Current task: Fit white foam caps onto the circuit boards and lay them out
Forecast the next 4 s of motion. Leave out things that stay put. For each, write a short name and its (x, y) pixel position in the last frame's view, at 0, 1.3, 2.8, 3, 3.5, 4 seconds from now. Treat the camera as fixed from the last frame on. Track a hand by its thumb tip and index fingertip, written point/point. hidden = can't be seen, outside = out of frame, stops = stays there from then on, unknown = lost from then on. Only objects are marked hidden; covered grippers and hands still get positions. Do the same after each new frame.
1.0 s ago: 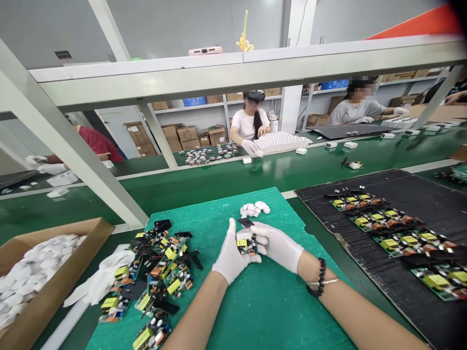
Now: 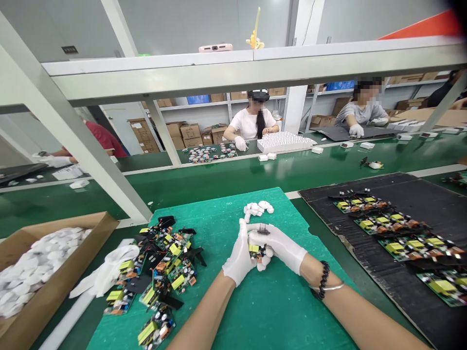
circuit board with yellow transformer and black flap: (257, 250) (253, 242) (261, 247) (260, 244) (258, 243) (248, 241)
left hand: (244, 218)/(274, 240) (244, 219)/(265, 233) (249, 224)/(266, 225) (248, 223)/(267, 227) (246, 219)/(270, 229) (240, 218)/(264, 229)
right hand: (251, 234)/(246, 228) (259, 219)/(249, 221) (249, 232)/(249, 229) (251, 232)/(247, 230) (257, 227)/(246, 227) unknown

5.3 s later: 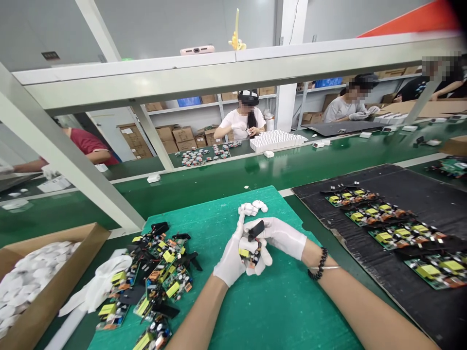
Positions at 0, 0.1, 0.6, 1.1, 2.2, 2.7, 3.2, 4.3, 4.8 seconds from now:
circuit board with yellow transformer and black flap: (250, 253) (250, 249) (252, 238) (248, 244) (244, 244) (241, 236) (245, 231) (249, 220) (245, 221)
white foam cap: (248, 244) (249, 240) hidden hidden (243, 237) (235, 229) (240, 226) (251, 218) (247, 219)
left hand: (243, 222)/(265, 241) (243, 222)/(262, 237) (249, 229)/(256, 237) (246, 222)/(254, 235) (233, 219)/(258, 237) (225, 216)/(243, 209) (236, 218)/(245, 210) (246, 222)/(238, 207) (245, 231)/(252, 220)
right hand: (254, 233)/(247, 227) (256, 225)/(247, 222) (257, 235)/(256, 235) (260, 230)/(244, 229) (251, 229)/(239, 221) (244, 248)/(236, 219) (245, 242)/(240, 216) (255, 229)/(247, 206) (257, 218)/(249, 208)

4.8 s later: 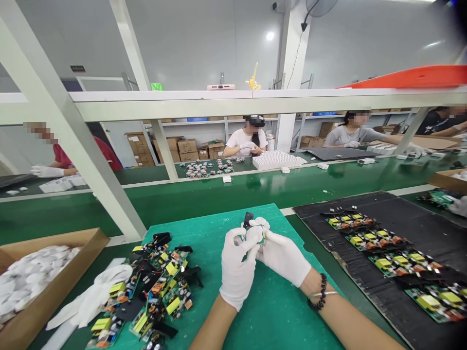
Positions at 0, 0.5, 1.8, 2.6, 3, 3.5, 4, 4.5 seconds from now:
circuit board with yellow transformer and black flap: (253, 236) (253, 240) (254, 239) (258, 246) (256, 250) (255, 251) (255, 253) (261, 238)
white foam cap: (255, 234) (256, 235) (257, 236) (258, 244) (254, 249) (254, 251) (254, 253) (263, 237)
left hand: (252, 246)/(260, 236) (255, 249)/(263, 234) (255, 249)/(263, 233) (251, 242)/(254, 228) (253, 240)/(256, 237) (250, 238)/(255, 236) (254, 240)/(258, 239) (248, 241)/(248, 225)
right hand: (264, 234)/(257, 223) (263, 234)/(256, 224) (264, 237)/(255, 225) (261, 242)/(255, 231) (257, 252)/(251, 237) (257, 252)/(254, 250) (255, 253)/(254, 250) (272, 235)/(260, 220)

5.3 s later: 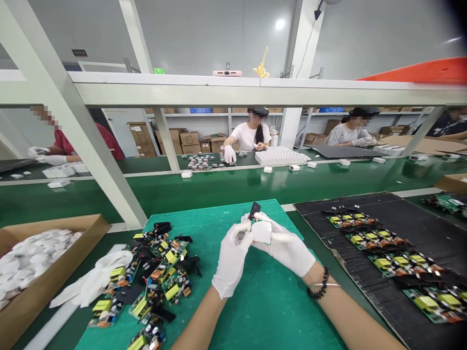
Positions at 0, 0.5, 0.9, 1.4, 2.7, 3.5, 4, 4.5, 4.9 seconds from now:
circuit board with yellow transformer and black flap: (260, 231) (262, 229) (247, 206) (235, 195) (316, 188) stops
white foam cap: (261, 231) (261, 229) (251, 208) hidden hidden hidden hidden hidden hidden
circuit board with yellow transformer and black flap: hidden hidden hidden hidden (239, 223) (236, 251) (254, 245) (250, 239) (247, 234)
left hand: (252, 233)/(254, 226) (254, 235)/(253, 227) (254, 245)/(252, 225) (250, 247)/(250, 235) (243, 229)/(249, 229) (257, 245)/(258, 236) (254, 244)/(255, 230) unknown
right hand: (271, 233)/(259, 213) (271, 228)/(259, 213) (251, 203)/(251, 196) (241, 192)/(242, 191) (250, 207)/(249, 207) (249, 251)/(243, 247) (258, 236)/(250, 229) (271, 237)/(267, 240) (271, 243)/(268, 241)

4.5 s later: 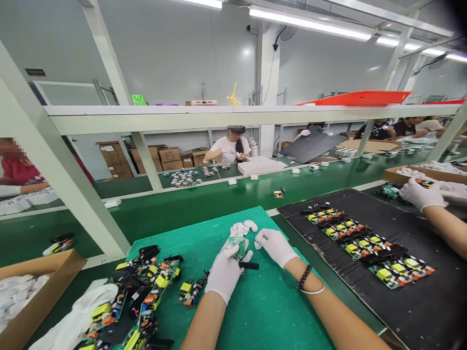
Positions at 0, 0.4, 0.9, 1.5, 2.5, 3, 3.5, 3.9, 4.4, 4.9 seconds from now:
circuit board with yellow transformer and black flap: (241, 247) (238, 243) (245, 245) (243, 256) (242, 260) (238, 258) (241, 257) (238, 257) (237, 258) (232, 258)
white foam cap: (258, 244) (257, 241) (255, 235) (248, 249) (246, 264) (242, 261) (241, 261) (241, 260) (240, 260) (236, 260)
right hand: (260, 243)/(257, 246) (261, 249)/(257, 247) (255, 236)/(252, 235) (247, 259)/(249, 255) (242, 270)/(236, 236) (237, 262)/(232, 240) (237, 259)/(235, 236) (237, 255)/(233, 238) (239, 247)/(234, 235) (235, 256)/(231, 244)

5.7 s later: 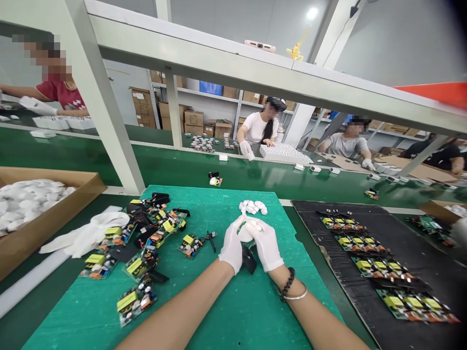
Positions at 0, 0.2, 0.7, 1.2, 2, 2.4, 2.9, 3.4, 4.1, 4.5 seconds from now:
circuit board with yellow transformer and black flap: (245, 231) (243, 232) (241, 232) (241, 233) (241, 232) (240, 229) (236, 225) (237, 225) (242, 230) (243, 233)
white foam cap: (245, 233) (243, 232) (241, 232) (240, 232) (241, 232) (240, 228) (236, 223) (237, 222) (242, 228) (243, 232)
left hand: (245, 217)/(246, 219) (243, 215)/(244, 216) (242, 216)/(244, 220) (239, 216)/(241, 222) (242, 216)/(245, 219) (238, 213)/(241, 217) (232, 210)/(238, 212) (235, 211)/(240, 215) (242, 213)/(247, 215) (248, 218)/(250, 220)
right hand: (248, 225)/(245, 217) (250, 224)/(241, 215) (244, 230)/(241, 212) (239, 236)/(242, 211) (247, 233)/(243, 212) (247, 228)/(247, 209) (240, 231)/(234, 221) (238, 235)/(234, 221) (245, 229)/(248, 207) (241, 237)/(244, 212)

